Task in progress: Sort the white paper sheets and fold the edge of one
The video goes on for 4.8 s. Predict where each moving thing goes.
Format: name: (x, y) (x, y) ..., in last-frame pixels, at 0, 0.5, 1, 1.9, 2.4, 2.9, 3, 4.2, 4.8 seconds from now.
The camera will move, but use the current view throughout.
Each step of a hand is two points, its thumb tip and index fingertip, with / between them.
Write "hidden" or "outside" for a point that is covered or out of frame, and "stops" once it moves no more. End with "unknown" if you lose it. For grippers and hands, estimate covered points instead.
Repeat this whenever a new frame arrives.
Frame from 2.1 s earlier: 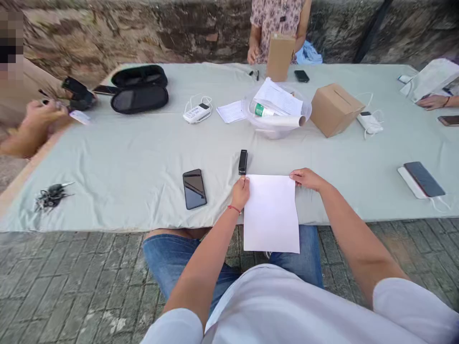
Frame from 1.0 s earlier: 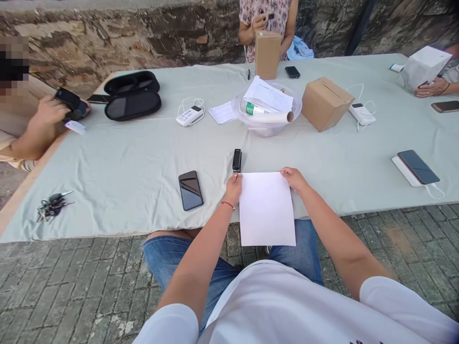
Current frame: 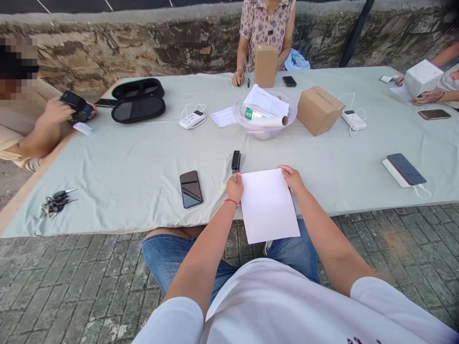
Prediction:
stack of white paper sheets: (269, 204) (268, 208) (268, 206) (267, 207) (268, 203) (253, 199) (254, 199) (258, 202) (255, 205)
left hand: (239, 174)/(243, 178) (240, 175)/(242, 181) (240, 174)/(242, 180) (238, 175)/(242, 181) (238, 173)/(241, 178) (219, 175)/(223, 180) (219, 175)/(223, 181) (226, 174)/(229, 176) (226, 175)/(228, 179)
right hand: (282, 170)/(278, 168) (278, 172)/(274, 171) (283, 170)/(279, 171) (278, 170)/(279, 176) (280, 166)/(281, 173) (267, 170)/(264, 176) (267, 175)/(265, 179) (279, 208)/(277, 210) (285, 231)/(286, 239)

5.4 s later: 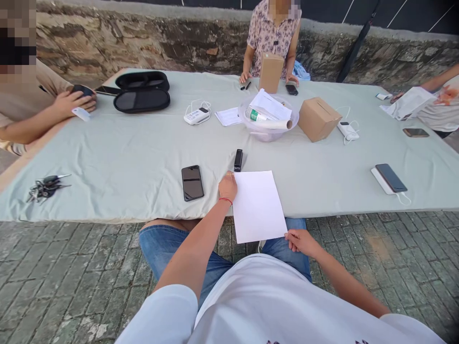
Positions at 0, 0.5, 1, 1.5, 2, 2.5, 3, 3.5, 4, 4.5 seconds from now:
right hand: (285, 234)/(288, 242) (280, 170)/(277, 167) (264, 169)/(258, 167) (250, 169)/(245, 168) (254, 171)/(254, 174) (268, 169)/(272, 174) (270, 169)/(273, 174) stops

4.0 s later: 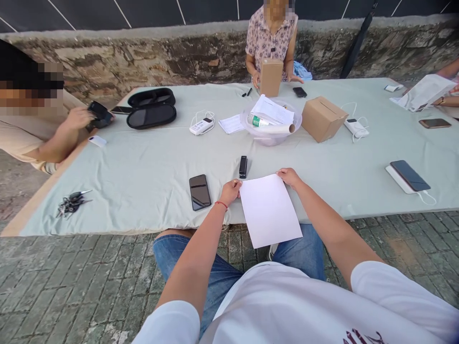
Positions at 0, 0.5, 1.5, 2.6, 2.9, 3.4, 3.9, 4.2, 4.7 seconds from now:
left hand: (242, 182)/(242, 188) (242, 183)/(244, 184) (242, 177)/(238, 179) (238, 162)/(234, 165) (247, 165)/(241, 167) stops

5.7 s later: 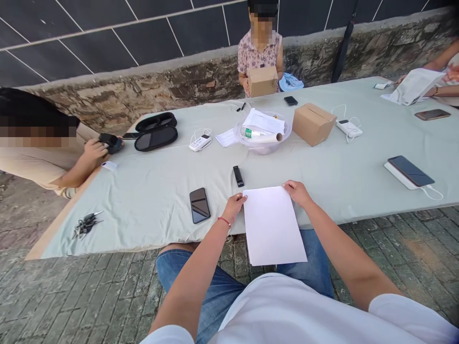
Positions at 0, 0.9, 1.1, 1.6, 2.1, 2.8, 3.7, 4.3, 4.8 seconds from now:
stack of white paper sheets: (273, 225) (270, 224) (270, 225) (296, 218) (277, 223) (289, 214) (281, 213) (273, 217) (272, 219)
printed paper sheet: hidden hidden hidden (240, 226) (235, 224) (214, 204) (266, 217) (274, 219) (275, 220)
right hand: (284, 184)/(285, 190) (286, 217)/(284, 213) (291, 216)/(290, 215) (310, 211)/(310, 210) (297, 233)/(301, 235) (305, 225)/(304, 221) (299, 217)/(294, 221) (292, 223)/(291, 222) (295, 221)/(292, 223)

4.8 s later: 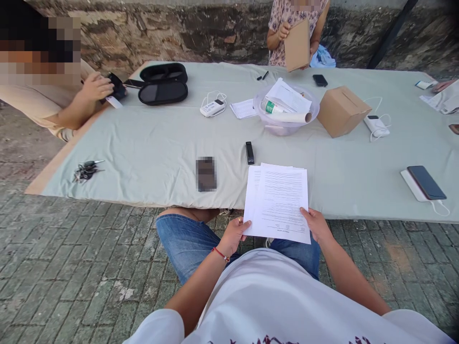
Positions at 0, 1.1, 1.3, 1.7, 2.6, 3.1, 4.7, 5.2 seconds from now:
stack of white paper sheets: (278, 203) (278, 204) (276, 204) (277, 204) (277, 204) (278, 202) (289, 197) (291, 197)
printed paper sheet: (282, 204) (286, 205) (284, 204) (283, 203) (279, 206) (275, 203) (270, 203) (270, 206)
left hand: (254, 220)/(250, 224) (248, 219)/(248, 217) (250, 220)/(250, 217) (253, 220)/(250, 215) (253, 218)/(253, 216) (250, 217)/(255, 221) (254, 223)/(256, 221) (249, 220)/(254, 217)
right hand: (300, 208)/(296, 210) (306, 209)/(301, 212) (301, 210)/(297, 212) (295, 215)/(293, 213) (294, 216)/(290, 216) (299, 210)/(293, 213) (300, 210)/(294, 213) (294, 211)/(288, 216)

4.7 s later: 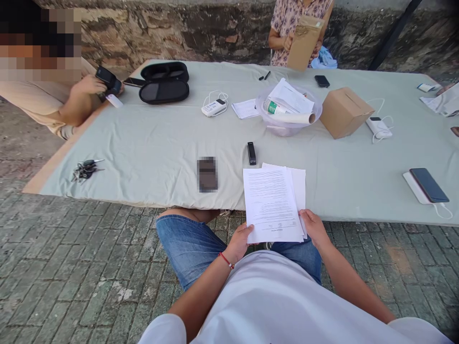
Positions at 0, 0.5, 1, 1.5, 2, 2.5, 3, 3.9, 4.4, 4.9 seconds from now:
stack of white paper sheets: (290, 199) (293, 198) (294, 200) (296, 201) (301, 210) (329, 182) (269, 201) (271, 209) (266, 170) (275, 169)
printed paper sheet: (272, 204) (272, 207) (271, 206) (265, 206) (259, 203) (267, 205) hidden hidden hidden hidden
left hand: (255, 225)/(257, 223) (251, 221)/(256, 219) (256, 226)/(257, 220) (250, 220)/(252, 217) (247, 220)/(248, 216) (254, 220)/(255, 215) (253, 220)/(252, 218) (254, 221)/(258, 221) (232, 148)/(235, 143) (259, 156)/(258, 153)

